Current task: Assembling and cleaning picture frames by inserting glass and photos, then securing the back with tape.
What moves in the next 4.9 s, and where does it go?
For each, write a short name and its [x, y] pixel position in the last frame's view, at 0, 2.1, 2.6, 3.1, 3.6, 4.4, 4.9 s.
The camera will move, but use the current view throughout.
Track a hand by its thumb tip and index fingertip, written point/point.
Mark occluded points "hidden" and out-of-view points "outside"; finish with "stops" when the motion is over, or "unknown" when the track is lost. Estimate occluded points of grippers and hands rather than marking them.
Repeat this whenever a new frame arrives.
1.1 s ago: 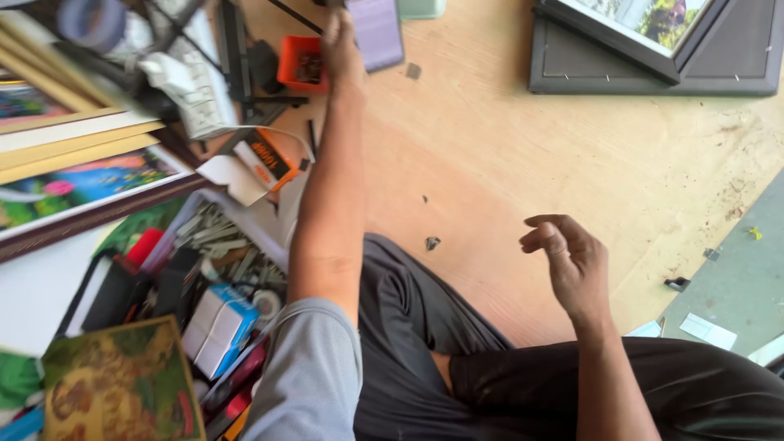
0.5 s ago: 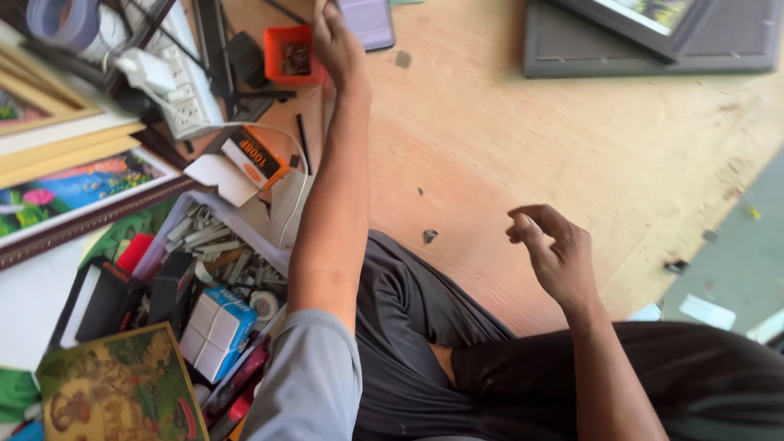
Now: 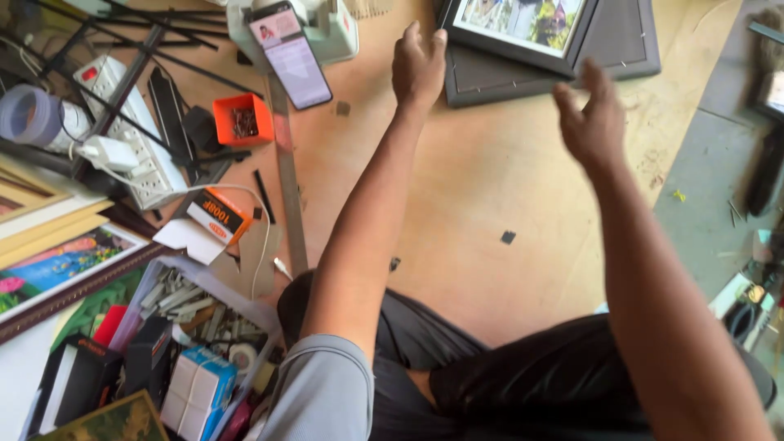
black picture frame with photo: [521, 25] [522, 201] [606, 252] [466, 256] [499, 237] outside [684, 293]
grey-green wiping cloth: hidden hidden [472, 297] [525, 205] [716, 155] [772, 390] outside
left hand: [439, 28]/[415, 19] [499, 176]/[476, 153] [458, 277]/[449, 234] [416, 260]/[402, 239] [324, 283]/[332, 238] [596, 300]/[569, 230] [539, 289]/[524, 242]
right hand: [558, 86]/[587, 60] outside [489, 308]/[518, 219] [522, 213]/[540, 187] [710, 167]/[724, 127] outside outside

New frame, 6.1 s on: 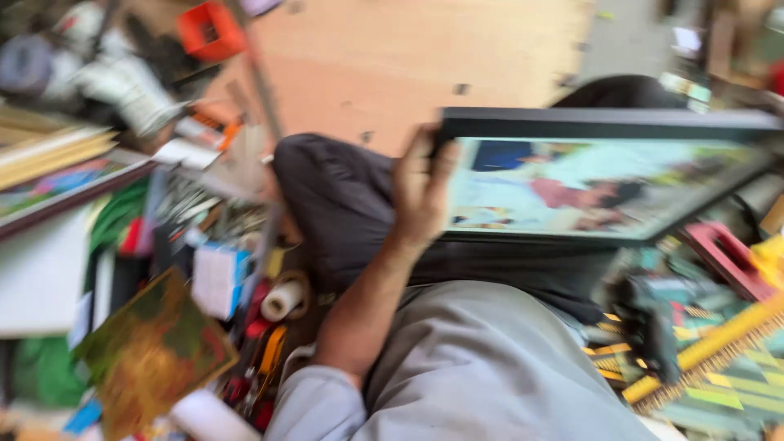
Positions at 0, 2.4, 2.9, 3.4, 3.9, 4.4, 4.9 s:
black picture frame with photo: [594, 181] [550, 93] [433, 51] [427, 92] [423, 92] [408, 107] [471, 112]
grey-green wiping cloth: hidden [722, 104] [657, 243] stops
roll of black tape: hidden hidden hidden hidden outside [749, 164] [549, 182]
left hand: [452, 144]/[457, 139] [426, 78]/[418, 55] [328, 59]/[306, 31] [332, 86]/[341, 69] [312, 93]/[331, 92] [293, 121]/[313, 121] [441, 128]/[422, 101]
right hand: [706, 130]/[723, 89] [675, 145]/[719, 111] [746, 217]/[756, 208] unknown

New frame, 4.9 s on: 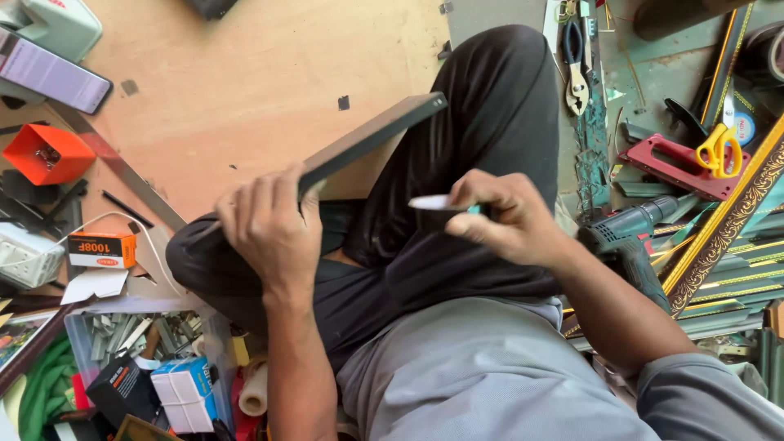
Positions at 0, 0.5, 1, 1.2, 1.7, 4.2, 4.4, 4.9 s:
black picture frame with photo: [349, 153] [353, 141] [354, 182] stops
roll of black tape: [443, 211] [444, 221] [448, 237] [450, 242] [422, 243] [464, 232] [454, 259] [450, 250]
left hand: [323, 184]/[289, 167] [361, 182]/[329, 153] [442, 284]/[442, 263] [433, 285]/[439, 268] [417, 259]/[428, 233] [441, 270]/[448, 253] [427, 286]/[442, 275] [436, 272]/[447, 253]
right hand: [451, 229]/[467, 222] [447, 234]/[466, 228] [445, 257]/[438, 221] [480, 217]/[421, 212] [426, 220]/[415, 211] [500, 206]/[492, 188] [488, 222]/[451, 220] [485, 217]/[466, 224]

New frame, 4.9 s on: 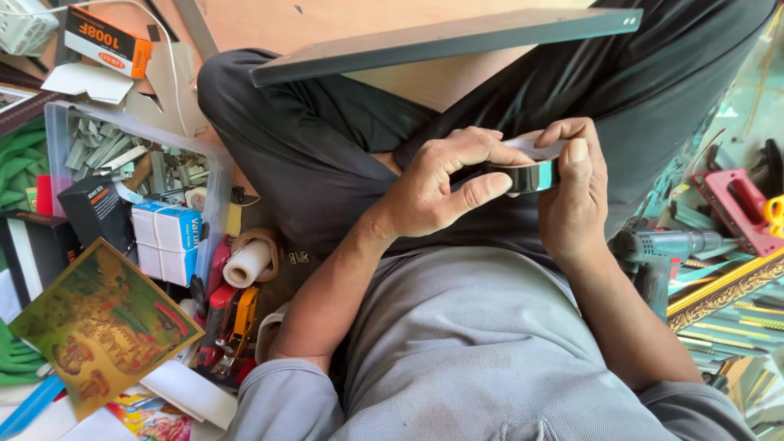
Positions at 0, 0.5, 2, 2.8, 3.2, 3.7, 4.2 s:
roll of black tape: [527, 165] [524, 167] [521, 176] [500, 103] [497, 106] [485, 108] [471, 123]
left hand: [508, 182]/[526, 167] [496, 189]/[516, 172] [496, 192]/[510, 174] [499, 157]/[500, 118] [504, 159]/[504, 123] [500, 154]/[513, 125] [476, 162]/[504, 129]
right hand: [588, 141]/[548, 145] [588, 151]/[552, 164] [528, 149]/[551, 163] [542, 132]/[568, 97] [528, 140]/[543, 117] [522, 141]/[529, 132] [509, 183]/[512, 175]

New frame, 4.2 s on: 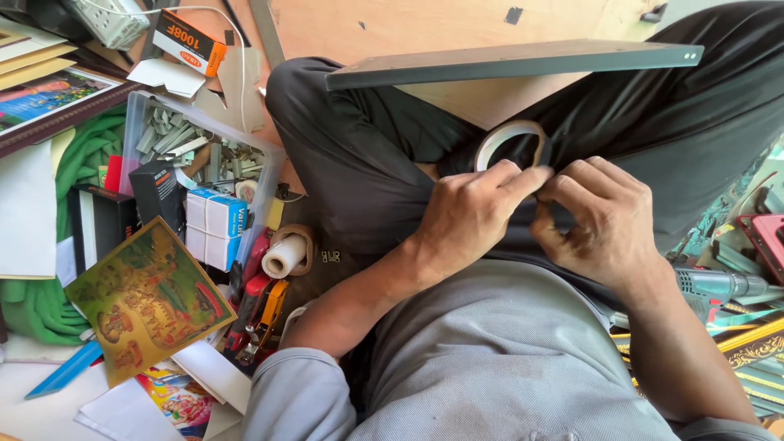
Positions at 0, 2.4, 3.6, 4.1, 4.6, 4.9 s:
black picture frame with photo: [514, 71] [488, 47] [396, 55] [372, 41] [442, 28] [440, 29]
roll of black tape: [514, 149] outside [459, 26] [445, 24] [585, 26] [659, 27]
left hand: [516, 186]/[546, 157] [298, 76]/[319, 59] [328, 6]/[205, 6] [268, 14]/outside [327, 23]/outside [330, 29]/outside
right hand: [546, 209]/[550, 201] [622, 12]/[617, 21] [431, 18]/[434, 19] [418, 18]/[428, 13] unknown

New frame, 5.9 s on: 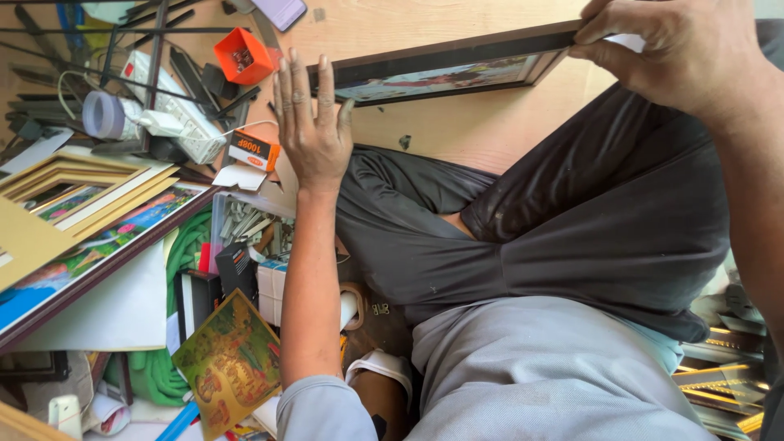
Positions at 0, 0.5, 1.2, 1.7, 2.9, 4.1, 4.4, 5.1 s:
black picture frame with photo: [439, 71] [397, 62] [428, 70] [461, 58] [421, 75] [404, 78] [391, 80] [393, 91]
roll of black tape: [625, 39] [613, 27] [618, 46] [604, 32] [559, 48] [519, 61] [505, 65] [505, 65]
left hand: [354, 96]/[323, 58] [502, 66]/[491, 14] [564, 48]/[587, 5] [375, 68]/[337, 33] [283, 61]/[297, 73] [283, 69]/[299, 78] [280, 72]/[297, 82] [288, 76]/[301, 90]
right hand: [579, 55]/[590, 41] [600, 40]/[603, 25] [615, 56]/[622, 32] [622, 41]/[606, 22] [566, 46]/[569, 28] [496, 47]/[506, 25] [467, 53]/[476, 37] [444, 70]/[452, 56]

